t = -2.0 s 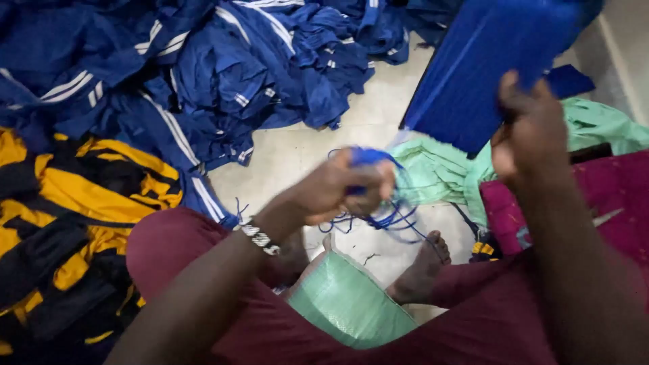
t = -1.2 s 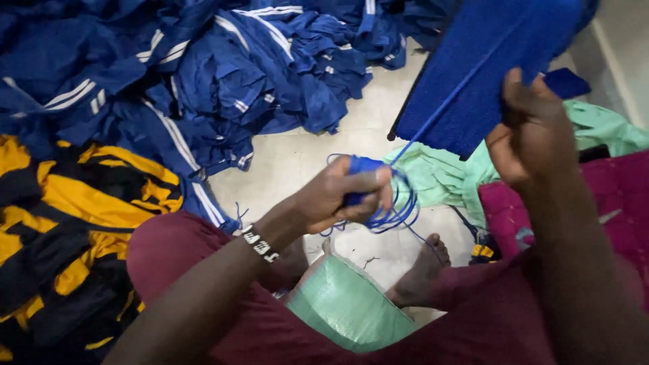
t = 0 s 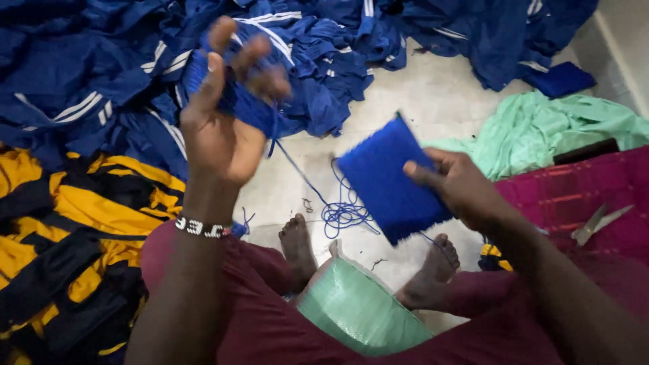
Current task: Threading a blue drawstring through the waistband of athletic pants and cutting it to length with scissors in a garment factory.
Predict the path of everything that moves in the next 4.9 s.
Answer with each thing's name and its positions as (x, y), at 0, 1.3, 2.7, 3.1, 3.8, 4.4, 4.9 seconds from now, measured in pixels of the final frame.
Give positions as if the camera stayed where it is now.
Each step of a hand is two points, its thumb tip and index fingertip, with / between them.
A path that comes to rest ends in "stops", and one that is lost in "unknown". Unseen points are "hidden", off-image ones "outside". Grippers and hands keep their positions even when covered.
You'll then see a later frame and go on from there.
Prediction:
flat spool of blue cord: (393, 180) (473, 94) (398, 146) (344, 100) (416, 53) (384, 162) (498, 64)
loose blue drawstring cord: (235, 99) (357, 174) (343, 162) (355, 212) (359, 182) (254, 119) (349, 226)
left hand: (212, 63)/(232, 27) (372, 149)/(377, 163) (403, 168)/(392, 150) (348, 126)/(340, 109) (384, 173)/(386, 195) (266, 97)/(278, 118) (359, 209)/(359, 187)
right hand: (405, 167)/(397, 159) (512, 84)/(482, 74) (430, 121)/(411, 136) (401, 182)/(394, 202) (450, 123)/(438, 138) (459, 140)/(479, 164) (608, 92)/(602, 131)

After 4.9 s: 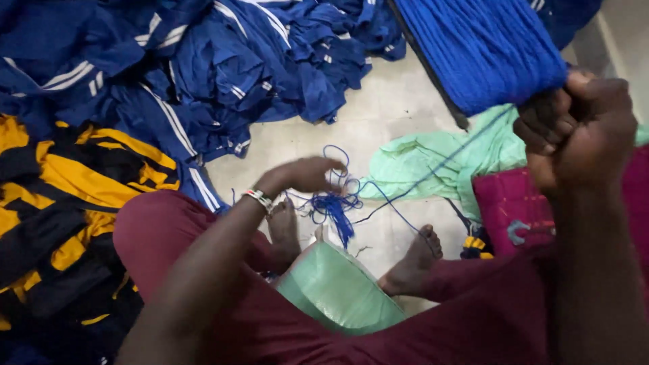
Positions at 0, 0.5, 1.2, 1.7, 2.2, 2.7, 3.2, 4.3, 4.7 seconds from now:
flat spool of blue cord: (477, 46) (350, 76) (365, 83) (393, 43) (324, 52) (341, 87) (375, 47) (356, 132) (439, 50)
left hand: (343, 192)/(345, 171) (326, 85)/(323, 64) (298, 73)/(317, 71) (270, 46)/(292, 80) (307, 82)/(301, 46) (249, 96)/(299, 60) (292, 69)/(294, 71) (326, 101)/(321, 75) (355, 131)/(370, 160)
right hand: (577, 77)/(569, 116) (419, 126)/(415, 150) (419, 43)/(374, 62) (366, 82)/(384, 51) (395, 69)/(392, 51) (376, 91)/(365, 72) (379, 97)/(401, 43) (398, 89)/(398, 115) (472, 49)/(483, 89)

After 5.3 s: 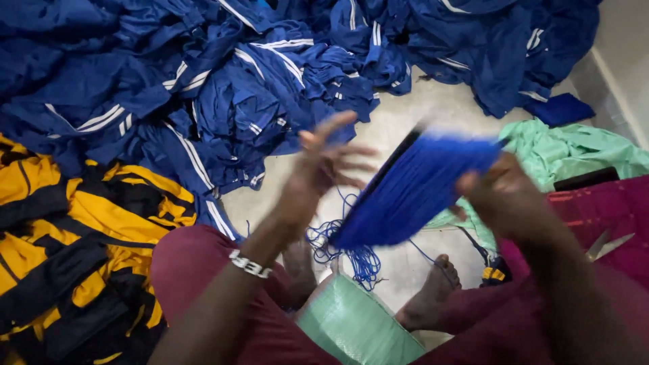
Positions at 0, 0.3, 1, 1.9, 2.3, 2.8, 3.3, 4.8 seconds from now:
flat spool of blue cord: (416, 190) (508, 86) (490, 99) (491, 104) (386, 255) (460, 150) (428, 198) (435, 169)
loose blue drawstring cord: (355, 259) (370, 252) (367, 243) (367, 236) (301, 157) (367, 254) (329, 162) (369, 265)
left hand: (316, 138)/(354, 119) (399, 205)/(410, 218) (351, 169)/(415, 195) (386, 194)/(382, 224) (296, 129)/(316, 95) (366, 182)/(405, 234) (295, 123)/(338, 122) (374, 195)/(414, 205)
right hand: (456, 173)/(471, 206) (548, 86)/(555, 99) (547, 96)/(533, 107) (543, 96)/(532, 87) (398, 245)/(419, 246) (513, 138)/(523, 162) (428, 193)/(433, 183) (474, 121)/(494, 159)

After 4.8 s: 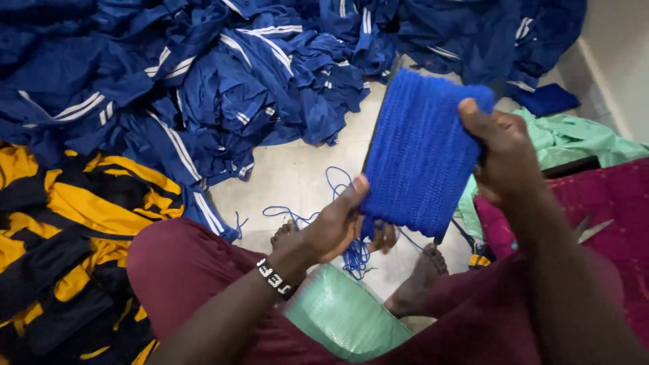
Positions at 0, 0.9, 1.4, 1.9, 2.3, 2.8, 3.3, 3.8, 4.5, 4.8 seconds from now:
flat spool of blue cord: (424, 152) (294, 96) (340, 104) (399, 108) (447, 78) (352, 208) (415, 115) (446, 128) (419, 130) (352, 189)
loose blue drawstring cord: (358, 248) (351, 230) (348, 234) (364, 246) (363, 204) (184, 128) (351, 230) (378, 224) (238, 160) (115, 127)
left hand: (363, 178)/(403, 189) (302, 123)/(309, 157) (340, 159)/(336, 180) (397, 234)/(383, 206) (394, 202)/(402, 231) (106, 88)/(101, 32) (355, 177)/(381, 193) (420, 237)/(417, 266) (195, 134)/(211, 108) (68, 86)/(30, 41)
right hand: (463, 103)/(483, 142) (364, 232)/(368, 246) (408, 185)/(397, 138) (426, 151)/(418, 161) (450, 128)/(452, 136) (383, 214)/(382, 223) (447, 151)/(428, 163) (469, 133)/(460, 136) (423, 148)/(421, 132) (368, 195)/(357, 183)

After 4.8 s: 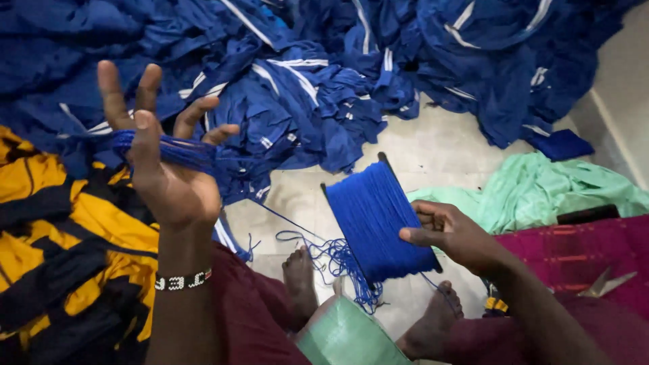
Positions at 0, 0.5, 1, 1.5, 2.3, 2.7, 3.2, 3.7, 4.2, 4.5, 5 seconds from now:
flat spool of blue cord: (380, 223) (423, 188) (475, 152) (463, 158) (305, 134) (366, 152) (434, 122) (392, 104) (443, 128) (448, 96) (406, 130)
loose blue drawstring cord: (172, 152) (359, 237) (361, 216) (383, 263) (361, 263) (361, 257) stops
left hand: (146, 115)/(108, 69) (334, 182)/(392, 188) (388, 209)/(402, 218) (394, 250)/(374, 235) (311, 155)/(298, 153) (336, 150)/(353, 145) (346, 70)/(359, 111) (366, 90)/(336, 49) (406, 123)/(411, 117) (375, 115)/(387, 97) (386, 136)/(359, 73)
right hand: (398, 231)/(384, 217) (463, 206)/(431, 209) (498, 170)/(488, 149) (485, 176)/(477, 150) (391, 238)/(394, 270) (457, 154)/(415, 161) (430, 137)/(438, 110) (452, 118)/(456, 89) (472, 106)/(444, 101) (459, 116)/(457, 121) (463, 131)/(481, 95)

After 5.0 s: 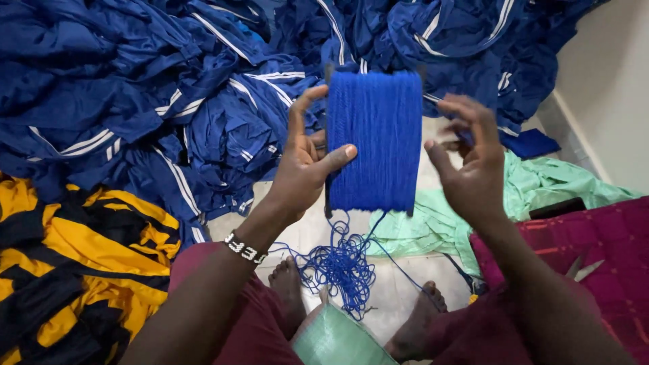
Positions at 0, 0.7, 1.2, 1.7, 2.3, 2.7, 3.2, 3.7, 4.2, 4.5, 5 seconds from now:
flat spool of blue cord: (373, 140) (400, 146) (371, 166) (375, 138) (393, 182) (384, 167) (377, 165) (394, 187) (385, 175) (429, 130) (364, 249)
left hand: (354, 147)/(324, 87) (338, 143)/(331, 124) (360, 163)/(363, 160) (347, 162)/(351, 138) (363, 174)/(381, 163) (340, 140)/(349, 172) (353, 162)/(337, 114) (364, 181)/(368, 156) (350, 153)/(343, 113) (316, 145)/(383, 160) (254, 103)/(300, 76)
right hand: (428, 138)/(442, 103) (413, 173)/(413, 177) (399, 179)/(402, 126) (426, 157)/(429, 114) (407, 165)/(378, 164) (399, 190)/(409, 169) (411, 164)/(441, 111) (416, 155)/(400, 156) (423, 163)/(430, 180) (472, 133)/(464, 146) (382, 255)/(384, 241)

